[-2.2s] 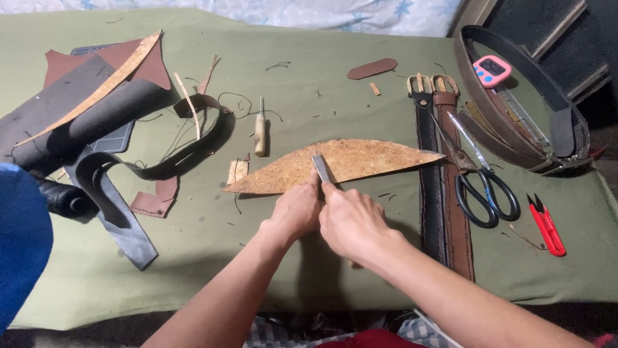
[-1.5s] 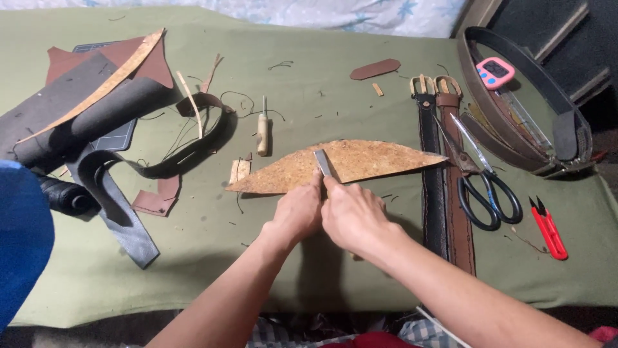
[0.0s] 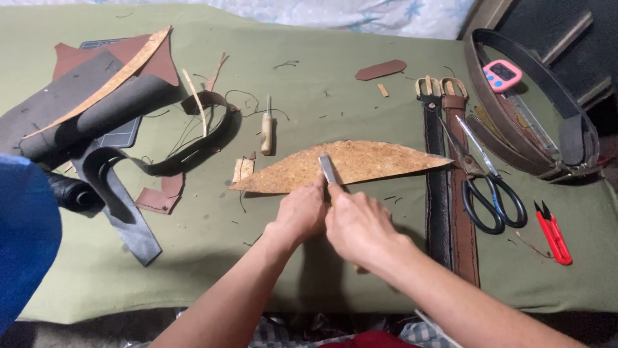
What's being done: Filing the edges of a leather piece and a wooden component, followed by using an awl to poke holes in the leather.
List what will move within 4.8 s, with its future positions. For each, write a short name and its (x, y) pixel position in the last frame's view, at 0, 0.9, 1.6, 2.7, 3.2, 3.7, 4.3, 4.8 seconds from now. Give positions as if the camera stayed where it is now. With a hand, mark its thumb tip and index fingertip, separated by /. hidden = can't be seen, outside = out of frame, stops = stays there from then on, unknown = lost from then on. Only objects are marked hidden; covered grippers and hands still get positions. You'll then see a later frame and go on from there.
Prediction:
metal file with wooden handle: (329, 174) (330, 175) (329, 170) (333, 171) (332, 171) (360, 175) (358, 177) (338, 175)
left hand: (330, 204)/(321, 172) (331, 204)/(319, 172) (334, 202)/(320, 171) (330, 205)/(320, 172) (331, 204)/(321, 171) (326, 191)/(325, 179) (327, 186)/(330, 191) (325, 188)/(322, 174)
right hand: (327, 210)/(324, 190) (334, 217)/(329, 196) (332, 209)/(330, 190) (334, 208)/(331, 189) (333, 209)/(330, 189) (355, 202)/(347, 183) (359, 207)/(348, 187) (339, 216)/(333, 203)

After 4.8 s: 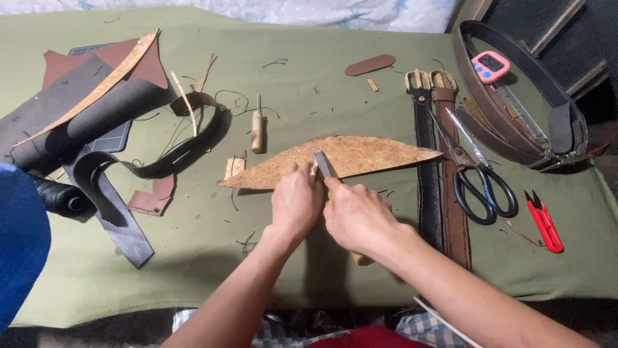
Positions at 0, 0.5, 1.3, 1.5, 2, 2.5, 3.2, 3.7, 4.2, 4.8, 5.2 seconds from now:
short thin tan strip: (314, 171) (320, 156) stops
left hand: (316, 185)/(314, 171) (326, 194)/(326, 188) (323, 203)/(324, 193) (326, 201)/(324, 193) stops
right hand: (329, 211)/(323, 199) (336, 210)/(329, 196) (330, 211)/(328, 198) (333, 211)/(331, 195) (327, 206)/(329, 186) (331, 215)/(331, 197) (329, 211)/(329, 192) (331, 211)/(330, 194) (328, 215)/(327, 199) (332, 210)/(330, 194) (328, 206)/(328, 189)

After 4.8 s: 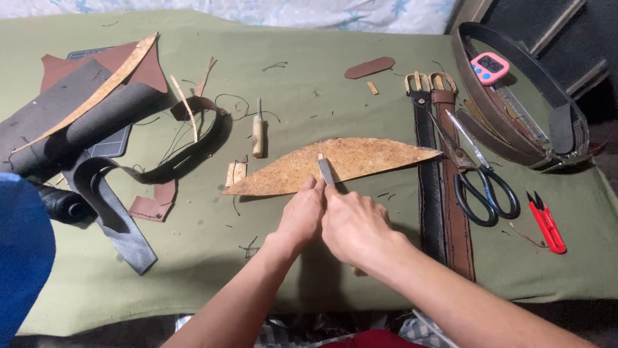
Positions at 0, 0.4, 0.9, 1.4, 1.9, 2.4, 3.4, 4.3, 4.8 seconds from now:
metal file with wooden handle: (328, 178) (325, 172) (326, 178) (325, 174) (328, 174) (332, 183) (536, 151) (538, 119) (552, 125)
short thin tan strip: (321, 158) (320, 158) (319, 157) (320, 158) (320, 158) (321, 158) (312, 183) stops
left hand: (324, 203)/(326, 191) (326, 204)/(326, 192) (321, 202)/(324, 189) (324, 202)/(326, 188) (325, 204)/(326, 190) (328, 203)/(326, 190) (316, 192)/(305, 173) (317, 194)/(311, 182) (315, 192)/(309, 180)
right hand: (335, 214)/(332, 198) (330, 210)/(330, 193) (333, 216)/(330, 199) (333, 209)/(332, 190) (333, 209)/(331, 192) (334, 214)/(331, 201) (512, 158)/(526, 142) (529, 130)/(531, 106) (487, 124)/(492, 98)

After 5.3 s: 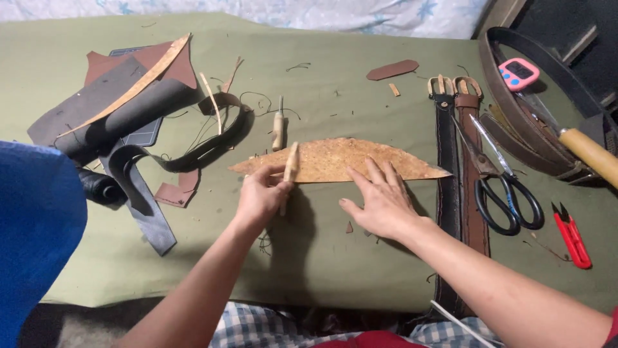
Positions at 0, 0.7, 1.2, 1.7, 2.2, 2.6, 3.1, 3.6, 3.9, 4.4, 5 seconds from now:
short thin tan strip: (289, 174) (307, 170) (307, 170) (307, 170) (307, 170) (309, 170) (309, 170) (309, 170) (332, 144) (353, 115) (326, 153)
black-handled scissors: (491, 176) (489, 173) (500, 170) (559, 133) (564, 132) (570, 131) stops
silver pen: (491, 144) (491, 144) (491, 144) (491, 144) (491, 144) (492, 143) (539, 117) (544, 118) stops
left hand: (291, 184)/(285, 167) (308, 182)/(307, 171) (308, 183)/(306, 171) (310, 181)/(308, 170) (309, 183)/(308, 171) (311, 181)/(310, 171) (311, 183)/(309, 171) (311, 182)/(308, 170) (343, 162)/(331, 150) (353, 160)/(348, 152) (288, 161)/(288, 154)
right hand: (342, 204)/(350, 172) (499, 197)/(510, 188) (505, 199)/(517, 188) (573, 127)/(592, 134) (556, 131)/(551, 135) (495, 165)/(506, 166) (543, 133)/(590, 125) (543, 120)/(546, 125) (383, 167)/(383, 167) (343, 128)/(348, 129) (368, 145)/(360, 149)

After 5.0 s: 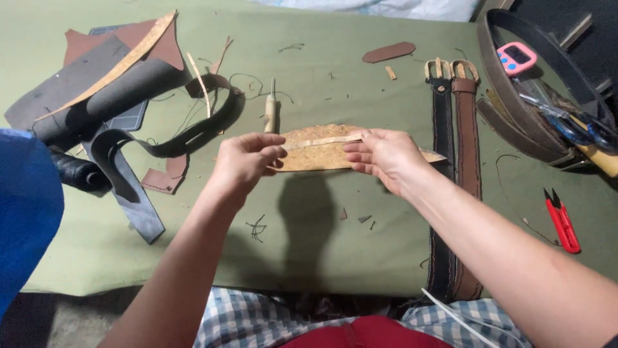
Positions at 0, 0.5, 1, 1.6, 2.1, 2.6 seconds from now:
short thin tan strip: (321, 141) (310, 155) (307, 154) (310, 153) (303, 153) (313, 153)
awl with wooden handle: (271, 110) (271, 110) (271, 110) (274, 106) (279, 95) (323, 125)
left hand: (281, 149)/(281, 142) (268, 155)/(269, 145) (325, 174)/(335, 161) (279, 128)/(262, 117) (274, 89)/(269, 87) (324, 122)/(320, 120)
right hand: (363, 134)/(355, 138) (346, 156)/(344, 151) (357, 161)/(350, 147) (351, 177)/(340, 163) (353, 180)/(340, 161) (351, 185)/(339, 164)

